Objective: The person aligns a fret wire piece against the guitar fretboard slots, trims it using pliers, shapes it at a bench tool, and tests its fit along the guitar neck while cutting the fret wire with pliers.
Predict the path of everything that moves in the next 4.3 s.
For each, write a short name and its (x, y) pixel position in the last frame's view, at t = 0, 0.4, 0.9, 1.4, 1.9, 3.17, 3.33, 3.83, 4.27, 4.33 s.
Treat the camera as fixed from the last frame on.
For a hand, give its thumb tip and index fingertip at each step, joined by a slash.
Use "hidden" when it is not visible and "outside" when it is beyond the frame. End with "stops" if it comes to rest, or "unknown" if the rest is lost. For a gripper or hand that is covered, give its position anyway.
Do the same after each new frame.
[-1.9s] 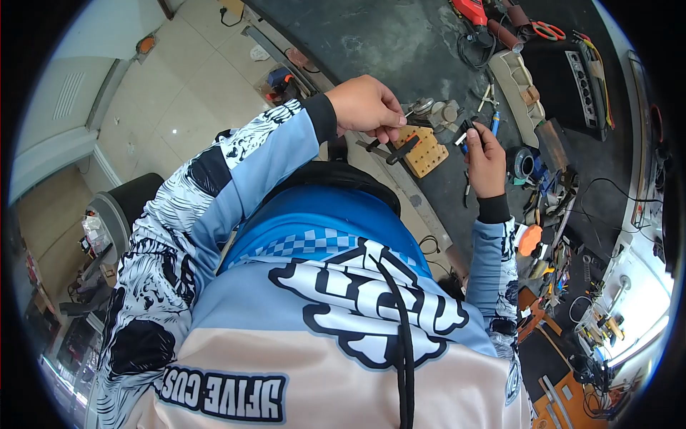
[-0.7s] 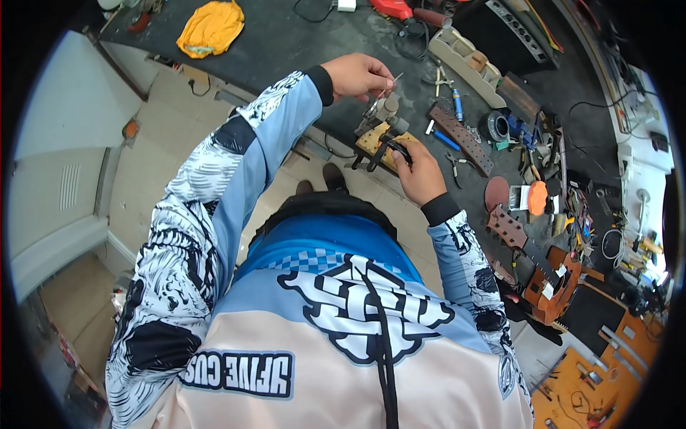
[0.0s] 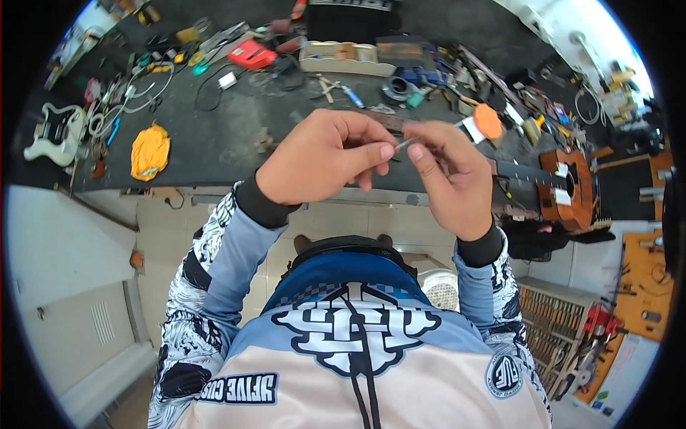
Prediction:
short silver fret wire: (402, 146) (539, 234) (539, 247) (544, 187) (529, 179) stops
left hand: (392, 151)/(393, 152) (531, 231)/(527, 228) (543, 240)/(543, 238) (546, 174)/(541, 177) (519, 148)/(513, 150) (536, 167)/(532, 170) stops
right hand: (414, 152)/(413, 127) (549, 246)/(551, 240) (542, 258)/(536, 259) (547, 196)/(543, 198) (536, 187)/(535, 188) stops

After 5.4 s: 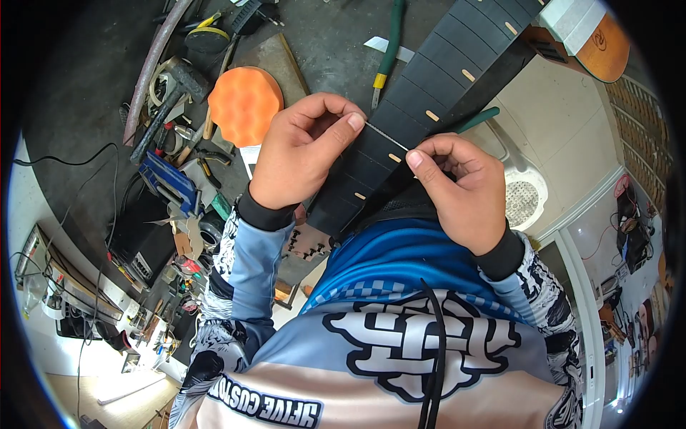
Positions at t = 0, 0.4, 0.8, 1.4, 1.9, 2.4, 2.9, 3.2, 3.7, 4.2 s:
short silver fret wire: (387, 136) (385, 135) (386, 132) (389, 128) (385, 137) (391, 142) (257, 169) (241, 263) (234, 252) (241, 247)
left hand: (357, 120)/(360, 119) (361, 118)/(360, 121) (377, 130)/(367, 113) (382, 133)/(353, 84) (316, 149)/(295, 108) (381, 157)/(373, 145) (268, 197)/(255, 178) (244, 270)/(243, 265) (234, 257)/(233, 254) (241, 251)/(239, 250)
right hand: (411, 157)/(415, 158) (408, 151)/(414, 161) (396, 144)/(409, 142) (391, 137)/(407, 135) (461, 179)/(457, 156) (549, 180)/(542, 166) (525, 172)/(519, 159) (489, 202)/(486, 190) (492, 227)/(494, 214) (476, 245)/(479, 230)

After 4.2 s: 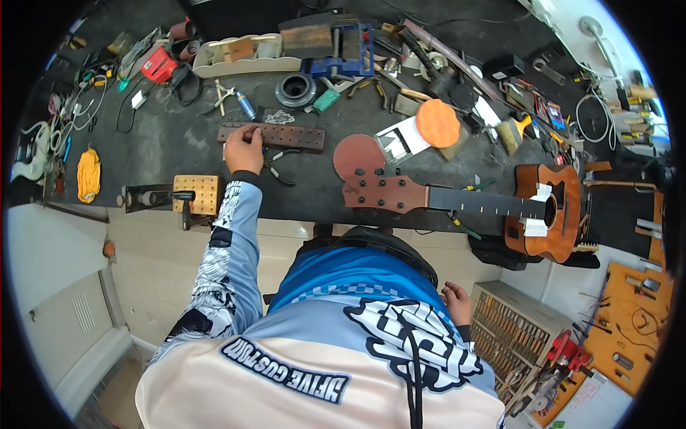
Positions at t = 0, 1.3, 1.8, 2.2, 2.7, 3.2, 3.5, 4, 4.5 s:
short silver fret wire: hidden hidden (381, 138) (414, 166) (443, 264) (431, 256) (403, 252) (397, 267) (388, 264)
left hand: (257, 131)/(250, 128) (381, 144)/(373, 136) (377, 142)/(368, 138) (405, 176)/(401, 172) (439, 266)/(437, 264) (427, 262)/(427, 257) (403, 256)/(401, 253) (397, 276)/(395, 272) (388, 270)/(386, 267)
right hand: (446, 288)/(445, 283) (490, 281)/(487, 279) (485, 287)/(483, 284) (432, 312)/(432, 311) (400, 303)/(405, 288) (414, 275)/(416, 270) (427, 243)/(430, 235) (486, 246)/(488, 243) (483, 208)/(491, 206)

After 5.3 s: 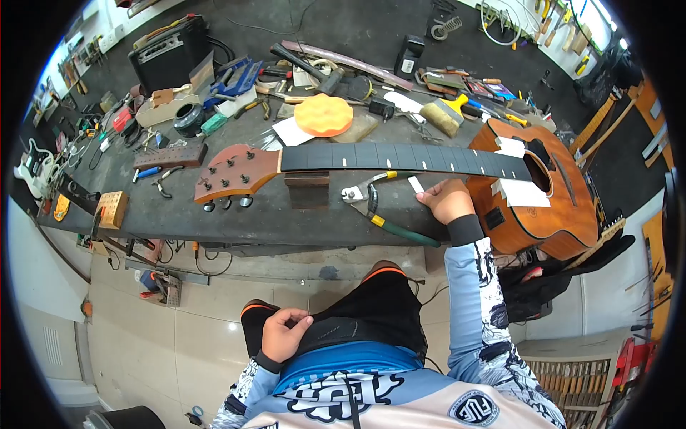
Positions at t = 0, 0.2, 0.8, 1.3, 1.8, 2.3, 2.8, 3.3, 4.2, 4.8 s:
short silver fret wire: (311, 314) (304, 318) (219, 256) (154, 191) (154, 184) (162, 188) (163, 186) (164, 184) (165, 184) (150, 200)
thin dark metal stick: hidden hidden hidden hidden hidden hidden (306, 90) (392, 154) (387, 157) (387, 157)
left hand: (310, 320)/(307, 317) (305, 327)/(302, 323) (280, 314)/(278, 311) (158, 198)/(154, 197) (165, 184)/(163, 185) (166, 186)/(164, 187) (166, 186)/(162, 186) (168, 187)/(165, 188) (168, 186)/(165, 188) (154, 202)/(151, 202)
right hand: (417, 197)/(428, 199) (415, 198)/(426, 197) (428, 195)/(438, 197) (459, 198)/(453, 174) (289, 104)/(281, 103) (277, 114)/(273, 114) (319, 83)/(299, 80) (416, 173)/(398, 161) (382, 254)/(373, 245) outside

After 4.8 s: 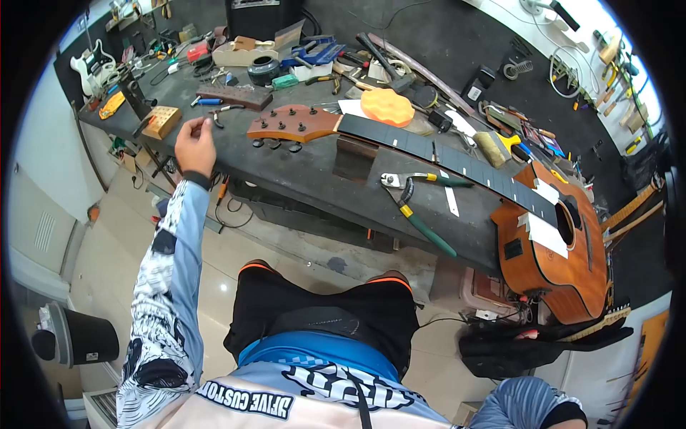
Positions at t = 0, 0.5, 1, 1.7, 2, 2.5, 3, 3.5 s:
short silver fret wire: (205, 117) (182, 138) (198, 173) (267, 261) (291, 287) (282, 278) (279, 276) (285, 273)
thin dark metal stick: (434, 152) (434, 152) (434, 152) (434, 152) (434, 152) (434, 152) (434, 146) (452, 150)
left hand: (208, 119)/(205, 120) (188, 148)/(184, 147) (199, 181)/(197, 178) (267, 254)/(264, 253) (292, 295)/(290, 292) (285, 288)/(283, 286) stops

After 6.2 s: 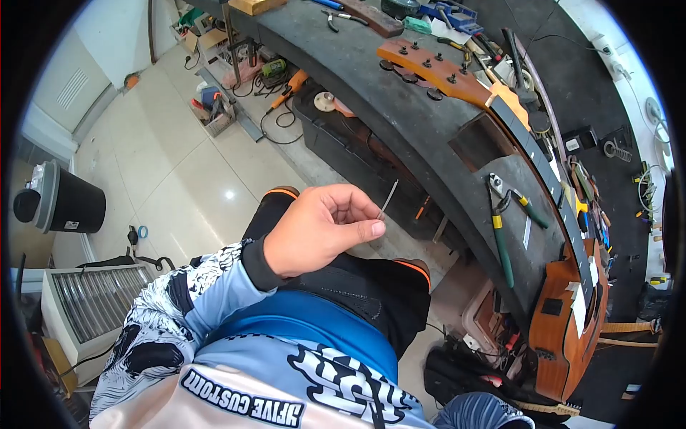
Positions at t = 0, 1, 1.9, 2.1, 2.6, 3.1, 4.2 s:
short silver fret wire: (388, 199) (394, 252) (393, 218) (389, 213) (365, 203) (380, 227) (393, 223)
green and yellow handled cutting pliers: (507, 211) (507, 211) (507, 211) (505, 212) (491, 281) (412, 284) (401, 282)
left hand: (379, 228)/(378, 220) (372, 269)/(368, 259) (377, 229)/(381, 218) (373, 224)/(385, 207) (346, 216)/(360, 201) (363, 238)/(378, 221) (372, 234)/(384, 219)
right hand: outside (413, 268)/(423, 251) (494, 252)/(528, 191) (496, 251)/(521, 185) (471, 329)/(483, 262) (400, 325)/(406, 265) (394, 326)/(399, 261)

